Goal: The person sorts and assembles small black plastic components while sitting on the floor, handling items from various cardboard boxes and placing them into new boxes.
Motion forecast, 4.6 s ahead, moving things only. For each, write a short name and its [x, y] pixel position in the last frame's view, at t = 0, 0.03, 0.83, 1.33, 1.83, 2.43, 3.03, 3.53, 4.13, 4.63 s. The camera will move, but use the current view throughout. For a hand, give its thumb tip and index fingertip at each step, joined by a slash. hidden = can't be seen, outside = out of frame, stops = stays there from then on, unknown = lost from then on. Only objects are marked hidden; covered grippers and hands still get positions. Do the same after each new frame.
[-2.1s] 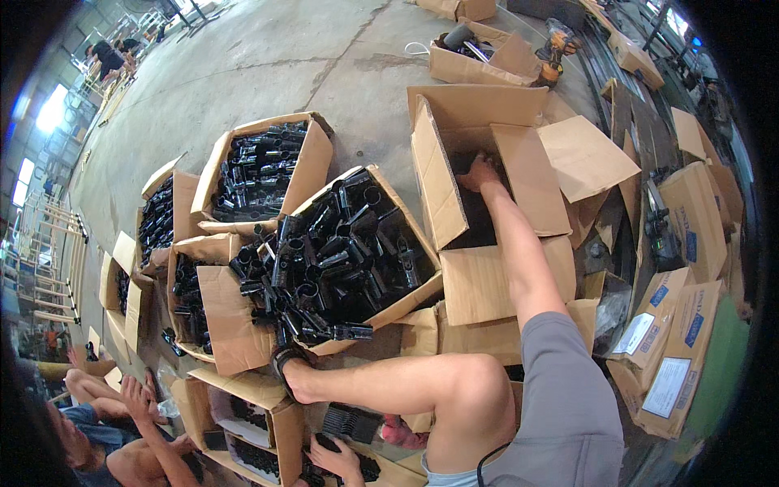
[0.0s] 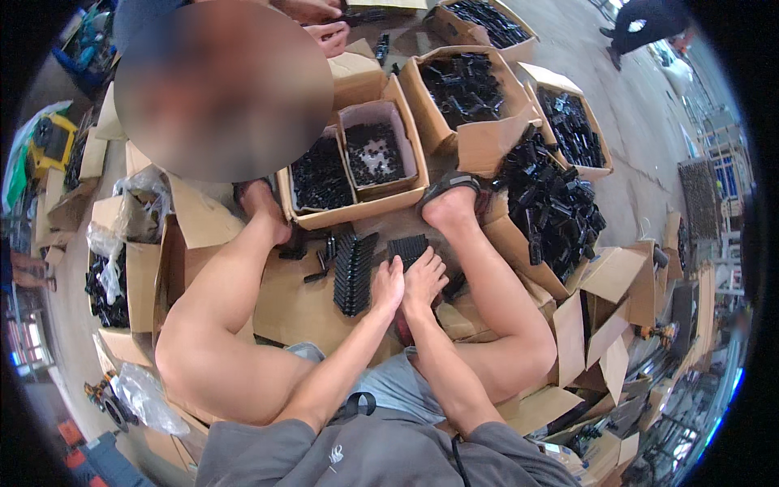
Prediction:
stack of black clamp halves: [408, 251] [408, 252] [406, 268] [406, 268] [406, 268] [406, 268] [406, 268] [406, 268] [400, 262] [404, 272]
stack of black clamp halves: hidden hidden hidden hidden hidden [638, 285] [592, 322] [370, 253] [384, 236] [385, 243]
left hand: [393, 255]/[388, 262] [394, 254]/[388, 261] [396, 262]/[387, 265] [380, 270]/[349, 259] [392, 271]/[363, 262] [390, 267]/[360, 259] [390, 264]/[378, 257] [384, 254]/[388, 257] [397, 255]/[385, 260] [398, 262]/[379, 257]
right hand: [400, 260]/[433, 249] [403, 259]/[434, 249] [603, 316]/[600, 314] [581, 286]/[578, 291] [590, 282]/[587, 287] [637, 282]/[630, 282] [520, 259]/[523, 245] [411, 271]/[450, 248] [402, 266]/[441, 238] [419, 256]/[437, 248]

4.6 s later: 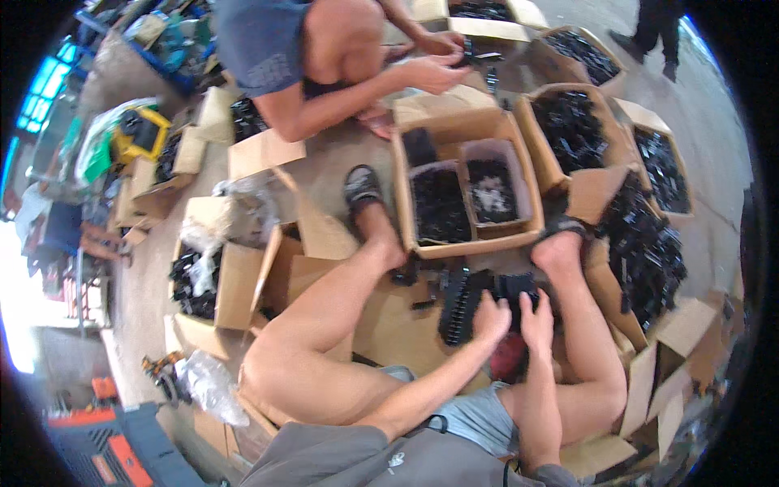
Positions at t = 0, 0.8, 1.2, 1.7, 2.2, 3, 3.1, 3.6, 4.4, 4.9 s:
black angled clamp half: [424, 304] [424, 304] [422, 304] [419, 304] [420, 278] [425, 278] [430, 280] [431, 272] [395, 266] [391, 269]
black angled clamp half: hidden hidden hidden hidden hidden [480, 271] [479, 272] [481, 267] [419, 245] [412, 259]
left hand: [502, 299]/[484, 291] [512, 296]/[486, 285] [454, 292]/[450, 282] [417, 310]/[413, 309] [411, 281]/[425, 276] [448, 294]/[446, 276] [455, 300]/[454, 279] [458, 298]/[457, 283] [416, 273]/[420, 265] [411, 273]/[415, 267]
right hand: [524, 295]/[539, 289] [535, 293]/[552, 292] [541, 296]/[558, 297] [510, 287]/[516, 277] [459, 280]/[471, 264] [479, 281]/[486, 255] [477, 280]/[488, 259] [473, 273]/[489, 257] [436, 212]/[437, 202] [451, 215]/[443, 206]

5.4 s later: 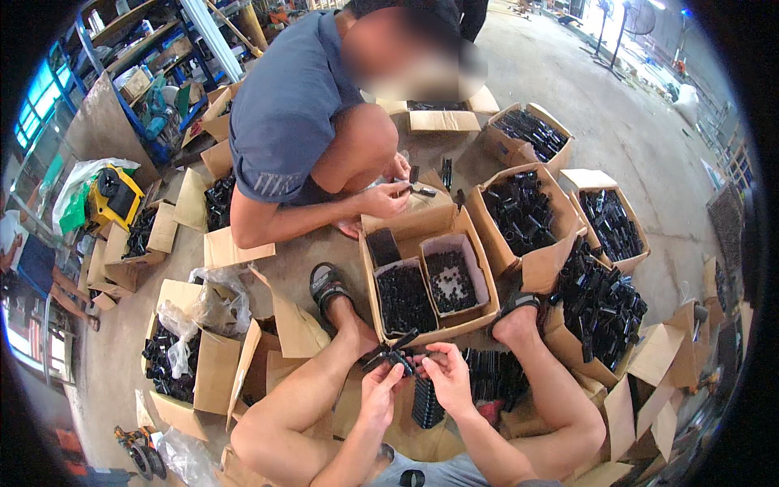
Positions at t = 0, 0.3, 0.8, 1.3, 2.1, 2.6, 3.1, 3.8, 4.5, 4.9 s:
black angled clamp half: [379, 357] [380, 355] [381, 362] [390, 375] [396, 361] [378, 358] [375, 353] [375, 355] [378, 358] [380, 358]
black angled clamp half: [403, 342] [407, 338] [412, 346] [434, 362] [403, 367] [390, 362] [401, 346] [407, 349] [409, 352] [409, 355]
small black bolt: [420, 352] [416, 348] [413, 357] [414, 372] [400, 345] hidden hidden hidden hidden hidden
left hand: [399, 366]/[402, 356] [401, 366]/[403, 352] [406, 376]/[407, 362] [418, 387]/[411, 369] [389, 362]/[400, 356] [377, 363]/[379, 360] [386, 364]/[386, 358] [392, 367]/[387, 360] [394, 371]/[389, 363] [394, 372]/[389, 366]
right hand: [425, 361]/[428, 349] [425, 355]/[429, 347] [419, 363]/[423, 360] [420, 386]/[424, 376] [435, 324]/[436, 319] [456, 276]/[455, 279] [413, 358]/[413, 350] [402, 362]/[402, 356] [404, 365]/[407, 360] [406, 369]/[410, 365]

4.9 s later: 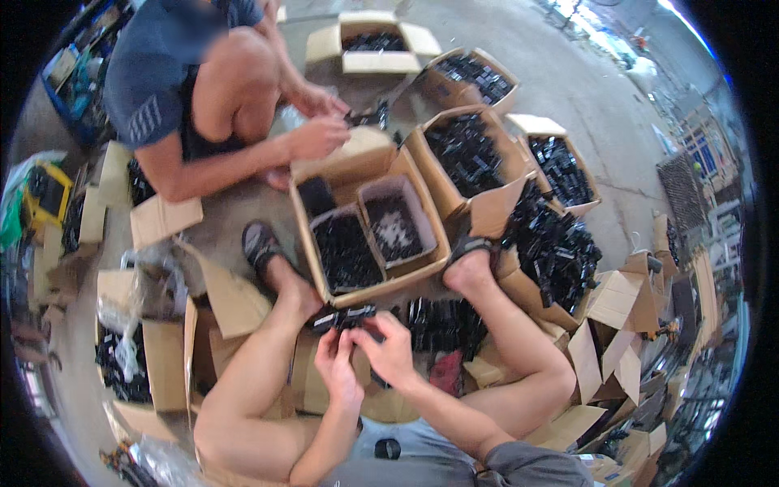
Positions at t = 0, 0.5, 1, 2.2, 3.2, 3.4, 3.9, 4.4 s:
black angled clamp half: [327, 320] [331, 319] [332, 319] [354, 335] [379, 336] [367, 336] [360, 327] [338, 326]
black angled clamp half: [358, 313] [361, 312] [362, 310] [365, 337] [389, 340] [377, 340] [372, 329] [352, 334]
black clamp half: hidden hidden hidden hidden [395, 353] [380, 354] [367, 347] [356, 344]
left hand: [344, 334]/[338, 328] [345, 330]/[341, 324] [350, 330]/[342, 323] [370, 339]/[356, 315] [387, 348]/[383, 324] [378, 347]/[372, 326] [364, 340]/[350, 313] [345, 334]/[330, 310]
right hand: [357, 329]/[361, 324] [356, 325]/[357, 318] [360, 326]/[360, 320] [436, 332]/[442, 327] [400, 366]/[400, 348] [388, 366]/[388, 347] [376, 356]/[374, 338] [366, 336]/[358, 325]

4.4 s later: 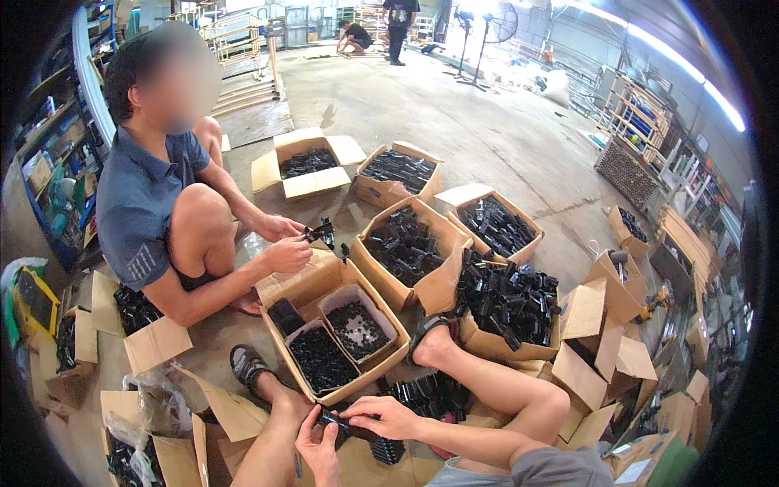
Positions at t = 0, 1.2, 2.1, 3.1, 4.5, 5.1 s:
black angled clamp half: [327, 418] hidden hidden [347, 418] [339, 422] [361, 420]
black angled clamp half: [341, 422] hidden hidden [360, 416] [355, 426] [369, 418]
black clamp half: [347, 430] hidden hidden [358, 434] [349, 438] [371, 436]
left hand: [335, 423]/[318, 407] [337, 415]/[322, 399] [366, 417]/[355, 400] [354, 423]/[342, 407] [352, 423]/[339, 409] [364, 422]/[354, 411]
right hand: [352, 421]/[344, 414] [315, 365]/[314, 351] [365, 407]/[361, 400] [370, 419]/[375, 415] [365, 434]/[366, 418] [378, 425]/[377, 415]

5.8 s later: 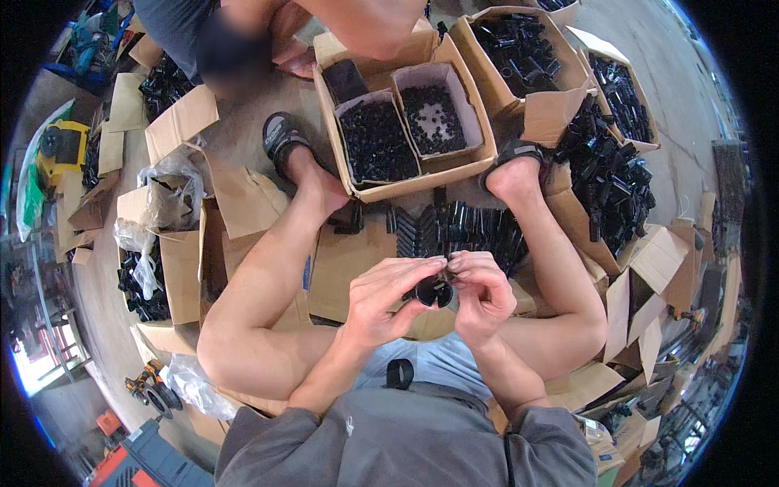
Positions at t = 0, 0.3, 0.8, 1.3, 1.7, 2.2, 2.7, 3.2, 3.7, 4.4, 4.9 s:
black angled clamp half: [430, 291] [426, 288] [422, 280] [432, 274] [432, 283] [432, 282] [425, 257] [413, 265] [395, 229] [382, 223] [382, 222]
black angled clamp half: [443, 292] [441, 285] [438, 279] [440, 274] [444, 287] [443, 275] [435, 285] [419, 285] [409, 251] [397, 239] [403, 236]
black clamp half: [417, 295] [411, 292] [408, 285] [419, 285] [422, 287] [422, 286] [411, 269] [408, 287] [398, 254] [390, 249] [394, 246]
left hand: [437, 304]/[436, 263] [435, 304]/[430, 260] [433, 297]/[423, 253] [435, 291]/[437, 254] [437, 300]/[443, 261] [433, 295]/[439, 261] [433, 271]/[423, 243] [410, 243]/[419, 239] [390, 235]/[399, 237] [377, 232]/[382, 234] [380, 236]/[378, 235]
right hand: [449, 276]/[460, 275] [448, 276]/[457, 273] [449, 269]/[453, 262] [446, 273]/[442, 265] [456, 272]/[455, 264] [452, 273]/[451, 265] [426, 277]/[441, 255] [421, 245]/[427, 232] [428, 183]/[431, 176] [430, 128]/[433, 124] [422, 222]/[420, 213]

